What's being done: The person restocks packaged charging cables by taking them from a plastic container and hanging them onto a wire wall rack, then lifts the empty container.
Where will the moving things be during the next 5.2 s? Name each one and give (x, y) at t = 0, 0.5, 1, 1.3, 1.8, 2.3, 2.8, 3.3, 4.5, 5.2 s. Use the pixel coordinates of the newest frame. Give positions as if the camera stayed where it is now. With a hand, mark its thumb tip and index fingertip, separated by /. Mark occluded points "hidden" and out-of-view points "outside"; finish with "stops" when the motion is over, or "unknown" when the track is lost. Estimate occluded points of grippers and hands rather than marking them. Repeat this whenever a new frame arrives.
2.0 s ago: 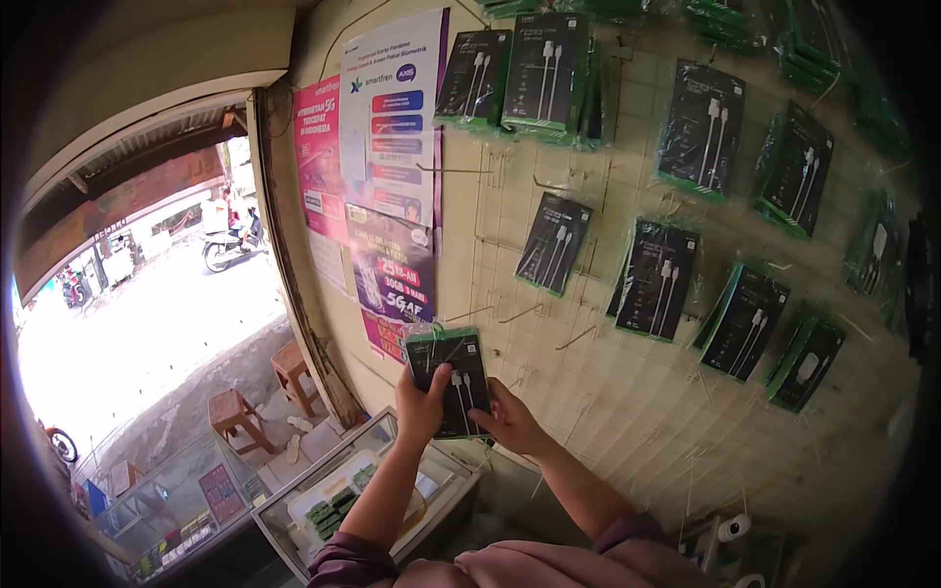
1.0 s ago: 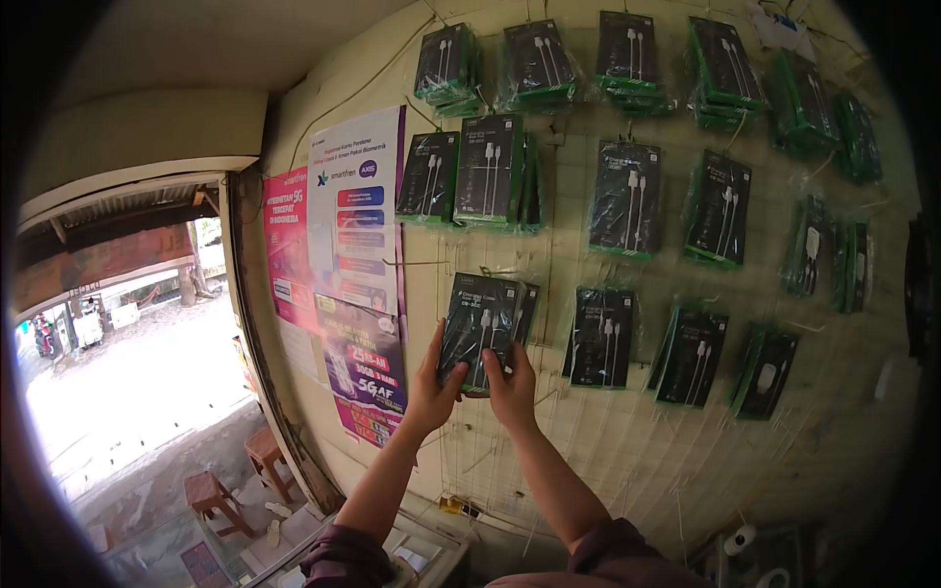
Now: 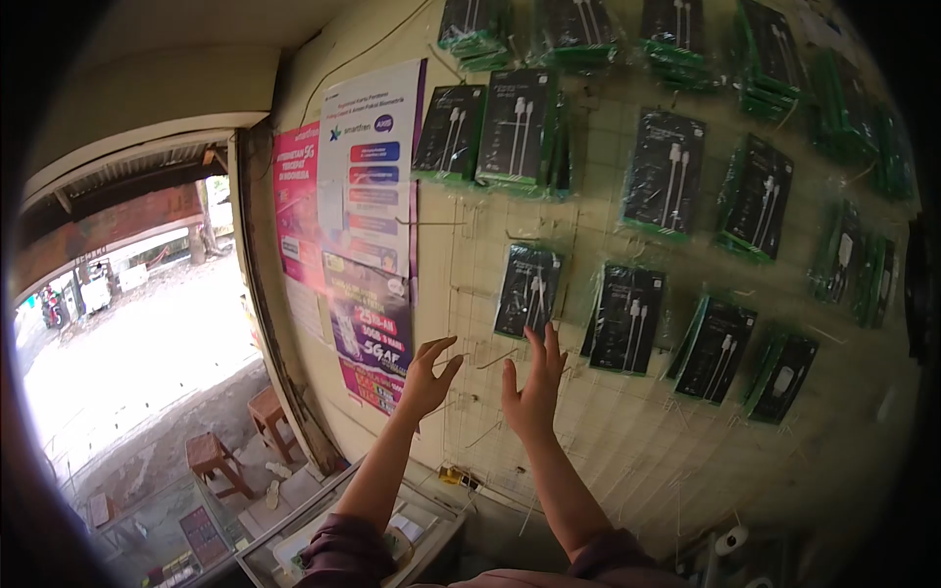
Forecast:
black and green cable package: hidden hidden (357, 524) (354, 527) (351, 514) (407, 459) (452, 357) (491, 296) (523, 292) (525, 292)
left hand: (460, 360)/(453, 338) (365, 514)/(361, 508) (372, 550)/(357, 543) (372, 553)/(356, 548) (365, 534)/(318, 511) (405, 479)/(395, 460) (440, 382)/(442, 367) (474, 316)/(477, 316) (499, 308)/(486, 301) (369, 527)/(365, 525)
right hand: (512, 361)/(528, 332) (401, 502)/(394, 499) (376, 535)/(385, 526) (362, 535)/(371, 521) (367, 506)/(365, 475) (405, 447)/(412, 413) (464, 389)/(466, 377) (500, 320)/(499, 316) (517, 343)/(553, 302) (395, 523)/(392, 506)

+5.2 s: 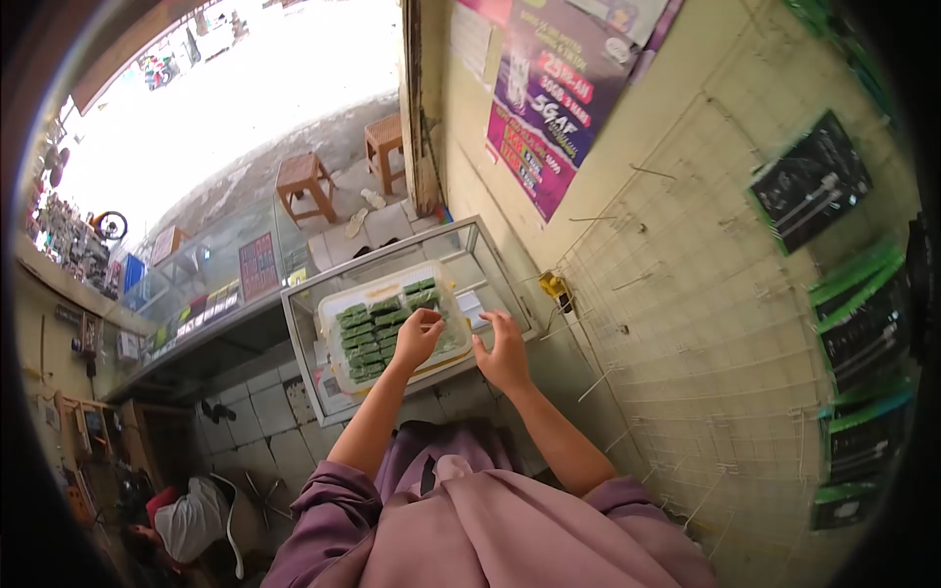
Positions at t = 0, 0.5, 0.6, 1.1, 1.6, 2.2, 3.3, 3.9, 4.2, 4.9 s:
black and green cable package: hidden (423, 307) (422, 309) (423, 305) (453, 315) (554, 313) (692, 332) (699, 285) (705, 276) (803, 155)
left hand: (442, 322)/(438, 317) (417, 321)/(403, 310) (417, 314)/(403, 304) (413, 315)/(407, 304) (439, 361)/(448, 278) (595, 380)/(567, 285) (789, 309)/(816, 274) (849, 244)/(854, 209) (868, 226)/(865, 198) unknown
right hand: (476, 337)/(485, 314) (434, 313)/(435, 295) (432, 302)/(429, 286) (430, 292)/(429, 289) (472, 294)/(447, 281) (644, 383)/(695, 328) (816, 343)/(820, 333) (811, 311)/(841, 261) (783, 330)/(821, 258) (897, 171)/(891, 161)

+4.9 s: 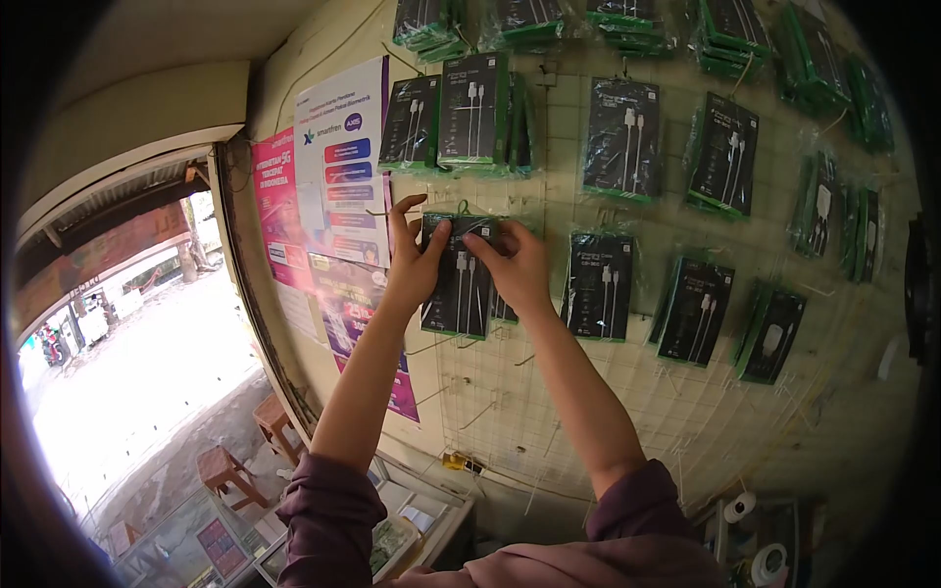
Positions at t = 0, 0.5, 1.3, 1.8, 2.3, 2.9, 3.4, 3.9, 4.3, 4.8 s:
black and green cable package: (459, 276) (485, 283) (497, 276) stops
black and green cable package: hidden hidden hidden (363, 520) (370, 524) (360, 502) (332, 484) (362, 467) (359, 394) (374, 280)
left hand: (446, 225)/(423, 199) (478, 258)/(472, 227) (364, 428)/(342, 403) (366, 543)/(359, 535) (368, 542)/(368, 534) (362, 526)/(351, 514) (348, 498)/(310, 451) (336, 453)/(326, 437) (329, 366)/(319, 360) (357, 296)/(336, 266)
right hand: (467, 240)/(479, 230) (492, 248)/(517, 228) (383, 440)/(376, 418) (384, 517)/(375, 513) (384, 518)/(384, 516) (361, 482)/(347, 480) (350, 438)/(339, 423) (369, 461)/(361, 419) (385, 425)/(391, 390) (375, 292)/(393, 249)

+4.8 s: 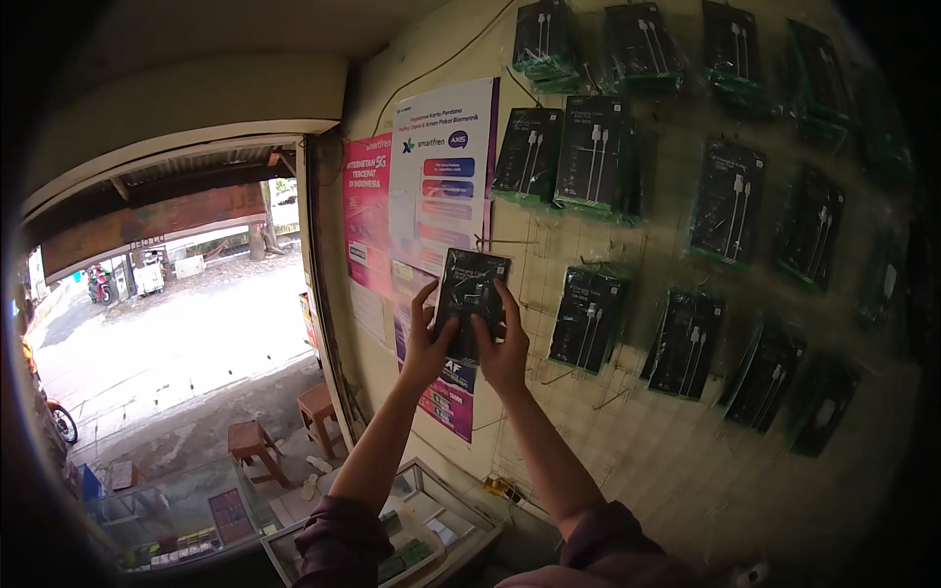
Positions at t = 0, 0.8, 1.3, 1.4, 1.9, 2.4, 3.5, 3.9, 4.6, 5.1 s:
black and green cable package: (470, 304) (517, 286) (528, 287) (528, 287) (528, 287) (528, 287) (528, 287) (528, 287) (528, 287) hidden
black and green cable package: hidden hidden hidden hidden (396, 531) (398, 538) (405, 482) (425, 381) (469, 291) (520, 286)
left hand: (456, 319)/(438, 286) (498, 317)/(497, 276) (474, 344)/(479, 325) (449, 377)/(455, 358) (393, 544)/(390, 536) (390, 549)/(391, 545) (402, 481)/(410, 476) (430, 381)/(420, 372) (455, 319)/(438, 286) (498, 311)/(499, 293)
right hand: (476, 318)/(501, 280) (508, 317)/(526, 286) (482, 344)/(507, 316) (455, 379)/(472, 349) (411, 533)/(406, 531) (411, 532)/(414, 536) (396, 454)/(385, 424) (439, 425)/(448, 406) (470, 325)/(479, 318) (510, 310)/(529, 309)

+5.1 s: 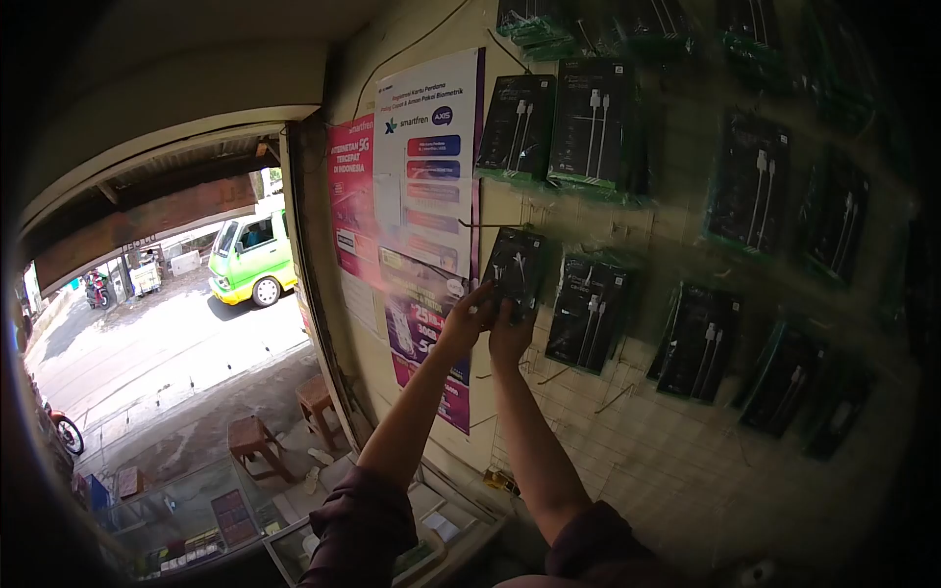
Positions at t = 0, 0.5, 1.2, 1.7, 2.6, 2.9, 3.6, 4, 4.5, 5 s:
black and green cable package: hidden hidden (414, 552) (389, 528) (420, 359) (442, 289) (495, 277) (509, 275) stops
left hand: (489, 303)/(490, 282) (422, 417)/(425, 410) (397, 557)/(400, 552) (387, 537)/(376, 529) (413, 407)/(386, 374) (430, 345)/(405, 307) (473, 320)/(459, 286) (485, 325)/(476, 295) (395, 503)/(392, 492) (401, 561)/(403, 555)
right hand: (503, 301)/(524, 299) (410, 424)/(434, 389) (416, 535)/(418, 536) (399, 518)/(393, 513) (422, 396)/(432, 377) (441, 321)/(451, 320) (495, 294)/(520, 276) (494, 316)/(518, 285) (426, 505)/(417, 491) (415, 542)/(417, 543)

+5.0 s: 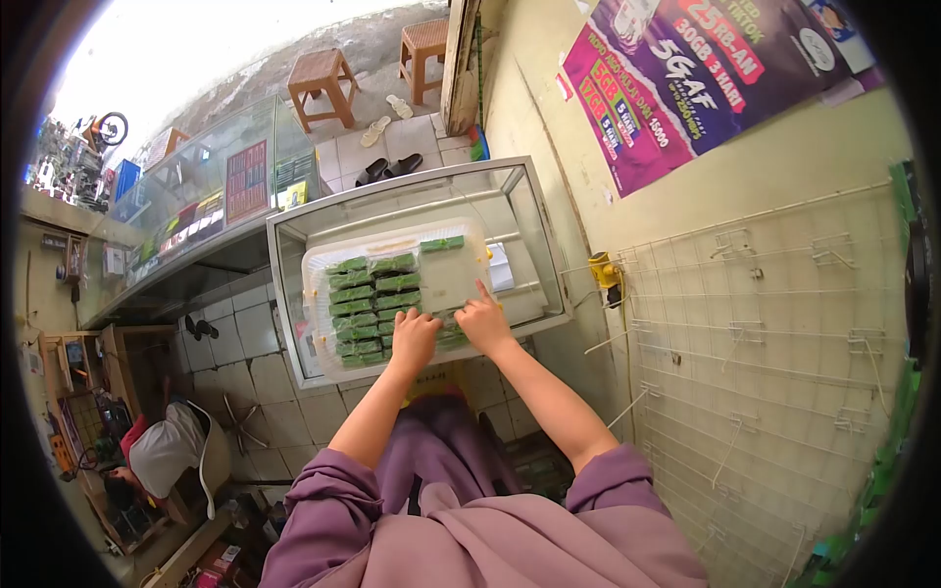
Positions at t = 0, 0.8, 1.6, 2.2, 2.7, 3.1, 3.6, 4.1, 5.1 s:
black and green cable package: (448, 331) (448, 338) (661, 554) hidden hidden hidden hidden hidden hidden
left hand: (429, 336)/(437, 327) (435, 343)/(442, 334) (688, 473)/(667, 413) unknown

